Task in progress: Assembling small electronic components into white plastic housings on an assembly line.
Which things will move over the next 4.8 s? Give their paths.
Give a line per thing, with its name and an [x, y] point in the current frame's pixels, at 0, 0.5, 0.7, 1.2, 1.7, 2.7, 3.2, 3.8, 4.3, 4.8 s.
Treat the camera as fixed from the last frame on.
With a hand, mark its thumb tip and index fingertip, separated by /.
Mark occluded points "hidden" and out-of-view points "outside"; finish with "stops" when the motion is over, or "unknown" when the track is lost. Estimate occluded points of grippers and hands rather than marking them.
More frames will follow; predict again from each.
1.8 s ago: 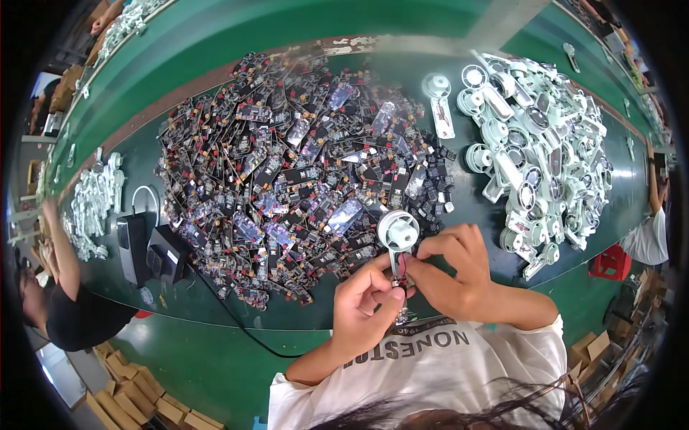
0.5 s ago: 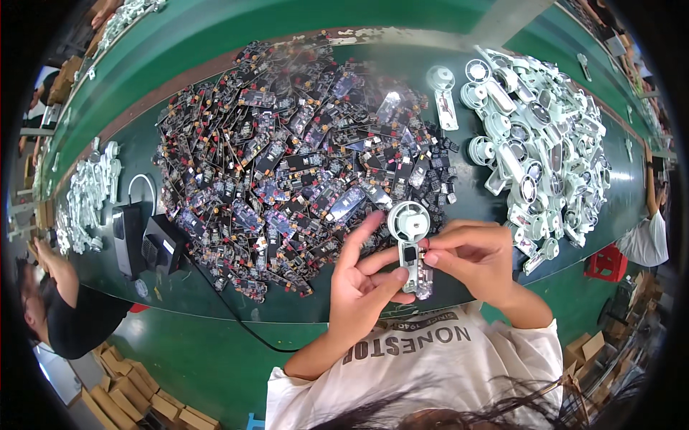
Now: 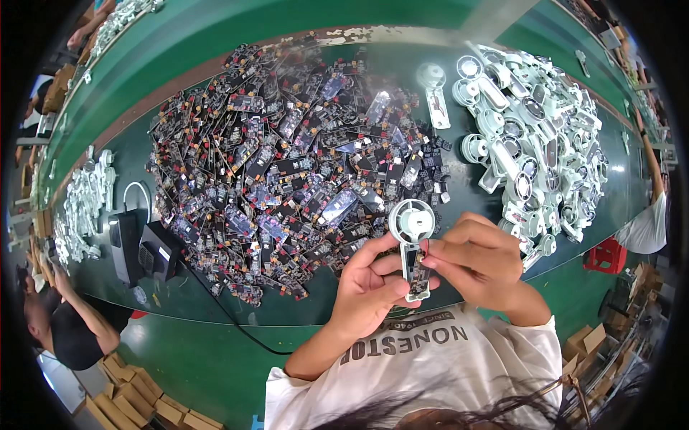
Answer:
white plastic fan housing: [412, 236] [406, 241] [405, 242] [400, 242] [413, 236] [409, 230] [407, 232] [406, 231] [407, 232] [413, 223]
small circuit board with wires: [419, 276] [435, 279] [431, 283] [427, 288] [423, 281] [432, 271] [440, 267] [440, 271] [440, 276] [426, 264]
left hand: [402, 284]/[399, 232] [401, 274]/[386, 232] [405, 276]/[388, 234] [406, 268]/[384, 238] [401, 268]/[397, 233] [400, 271]/[390, 225] [403, 274]/[390, 229] [403, 275]/[388, 232] [402, 270]/[389, 227] [406, 270]/[392, 222]
right hand: [428, 262]/[428, 247] [434, 257]/[426, 245] [428, 264]/[420, 254] [424, 273]/[418, 262] [423, 263]/[422, 249] [431, 252]/[424, 240] [420, 266]/[423, 248] [416, 260]/[421, 248] [430, 256]/[420, 244] [424, 242]/[422, 224]

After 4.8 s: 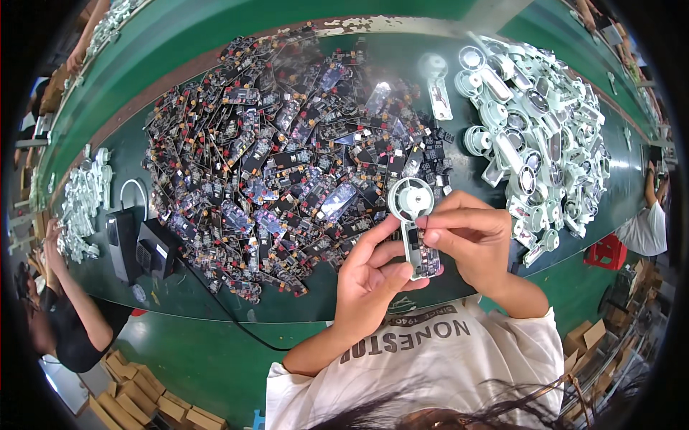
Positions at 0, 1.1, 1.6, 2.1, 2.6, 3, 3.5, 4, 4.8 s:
white plastic fan housing: [413, 217] [406, 230] [410, 234] [404, 214] outside [534, 15] stops
white plastic fan housing: [437, 84] [437, 84] [437, 84] [437, 84] [437, 84] [437, 84] [437, 84] [434, 77] [443, 221]
small circuit board with wires: [427, 259] [417, 274] [415, 271] [424, 256] hidden hidden hidden hidden hidden
left hand: [406, 266]/[392, 216] [408, 269]/[391, 233] [414, 266]/[393, 233] [418, 270]/[377, 206] [382, 270]/[392, 251] unknown
right hand: [426, 237]/[423, 219] [417, 265]/[417, 255] [431, 264]/[423, 240] [421, 250]/[416, 239] outside [431, 51]/[429, 35] [436, 86]/[425, 49] [437, 75]/[433, 48] [432, 236]/[441, 182]

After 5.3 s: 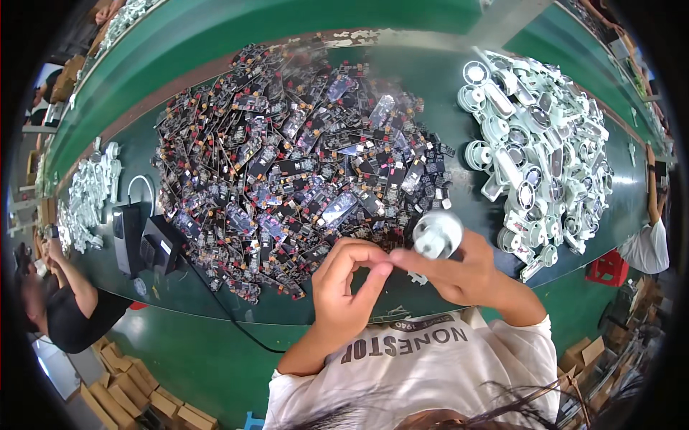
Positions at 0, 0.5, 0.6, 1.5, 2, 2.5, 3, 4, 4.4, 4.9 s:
white plastic fan housing: [435, 242] [433, 232] [432, 233] [466, 211] [442, 218] [439, 223] [438, 226] [423, 228] [410, 255] [401, 256]
small circuit board with wires: hidden hidden hidden hidden [397, 249] [398, 253] [399, 257] [399, 293] [399, 308] [394, 310]
left hand: [389, 267]/[384, 258] [398, 270]/[396, 257] [395, 268]/[394, 258] [396, 259]/[387, 254] [401, 263]/[392, 269] [405, 262]/[391, 244] [403, 259]/[397, 253] [399, 263]/[394, 266] [399, 307]/[381, 311] [397, 295]/[376, 306]
right hand: [416, 268]/[397, 253] [412, 269]/[412, 259] [412, 270]/[412, 261] [435, 240]/[439, 232] [417, 255]/[422, 250] [413, 259]/[418, 252] [411, 260]/[416, 253] [406, 262]/[406, 253] [404, 296]/[384, 266] [474, 161]/[464, 153]

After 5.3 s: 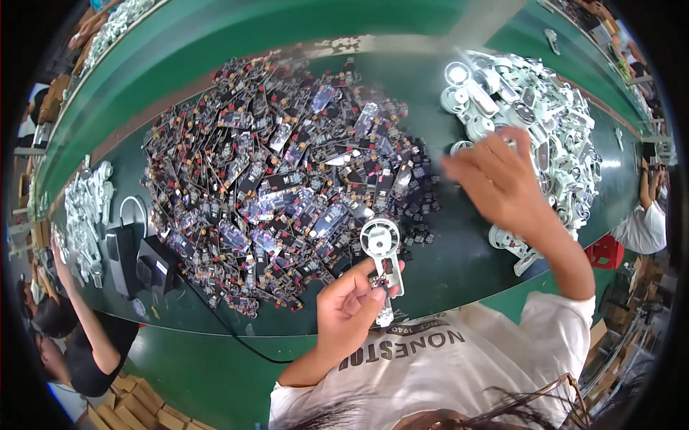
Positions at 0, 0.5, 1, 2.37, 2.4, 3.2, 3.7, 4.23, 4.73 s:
white plastic fan housing: [382, 250] [393, 250] [390, 249] [389, 254] [386, 254] [390, 247] [376, 10] outside outside
small circuit board with wires: [384, 306] [399, 315] [398, 303] [405, 295] [404, 295] [410, 286] hidden hidden hidden
left hand: [384, 287]/[372, 303] [396, 296]/[383, 304] [390, 284]/[388, 295] [392, 290]/[378, 250] [394, 288]/[378, 250] [403, 290]/[380, 240] outside unknown
right hand: [464, 188]/[456, 170] [415, 283]/[409, 266] [402, 286]/[395, 266] [404, 280]/[404, 273] [406, 279]/[403, 273] [409, 275]/[404, 265] [379, 9]/[380, 8] outside outside

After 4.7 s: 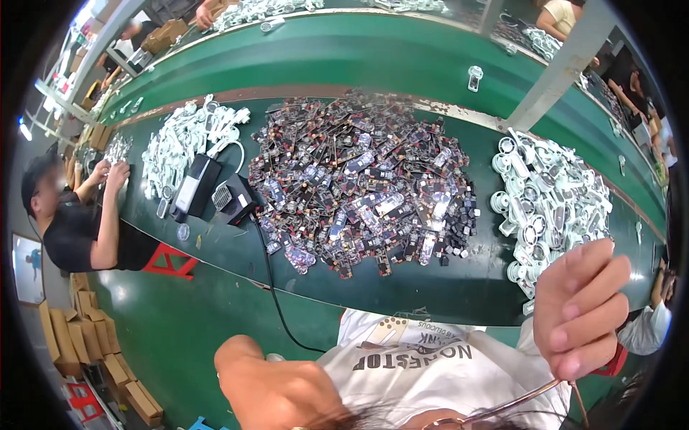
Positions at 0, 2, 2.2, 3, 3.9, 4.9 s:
white plastic fan housing: hidden hidden hidden [530, 229] [478, 244] [473, 235]
left hand: outside outside [392, 301]/[373, 308] [414, 259]/[412, 249] [435, 266]/[441, 250] [440, 261]/[438, 256]
right hand: [554, 381]/[557, 380] [542, 365]/[543, 336] [538, 194]/[539, 171] [527, 239]/[535, 217] [465, 251]/[474, 220] [464, 242]/[469, 210]

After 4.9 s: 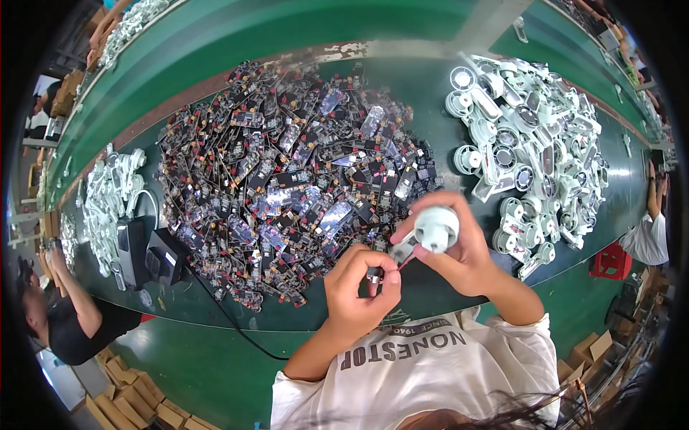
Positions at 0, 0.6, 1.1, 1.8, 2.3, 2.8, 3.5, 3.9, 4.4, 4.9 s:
white plastic fan housing: [428, 233] [444, 211] [429, 220] [433, 225] [424, 222] [402, 249] [380, 238] [376, 240] [387, 242] [383, 242]
small circuit board with wires: [375, 276] [387, 264] [397, 254] [395, 259] [388, 283] [378, 308] [384, 295] [384, 294] [398, 301] [394, 296]
left hand: [395, 266]/[390, 264] [383, 265]/[385, 252] [403, 264]/[393, 255] [401, 263]/[392, 265] [401, 263]/[392, 264] [380, 290]/[368, 297] [382, 280]/[372, 286] [380, 277]/[371, 286] [393, 291]/[380, 294] [388, 287]/[377, 292]
right hand: [418, 244]/[415, 199] [416, 246]/[421, 239] [408, 259]/[412, 254] [407, 259]/[410, 254] [406, 256]/[406, 247] [400, 298]/[377, 254] [445, 186]/[450, 185] [448, 191]/[452, 186] [412, 274]/[405, 256] [406, 285]/[397, 263]

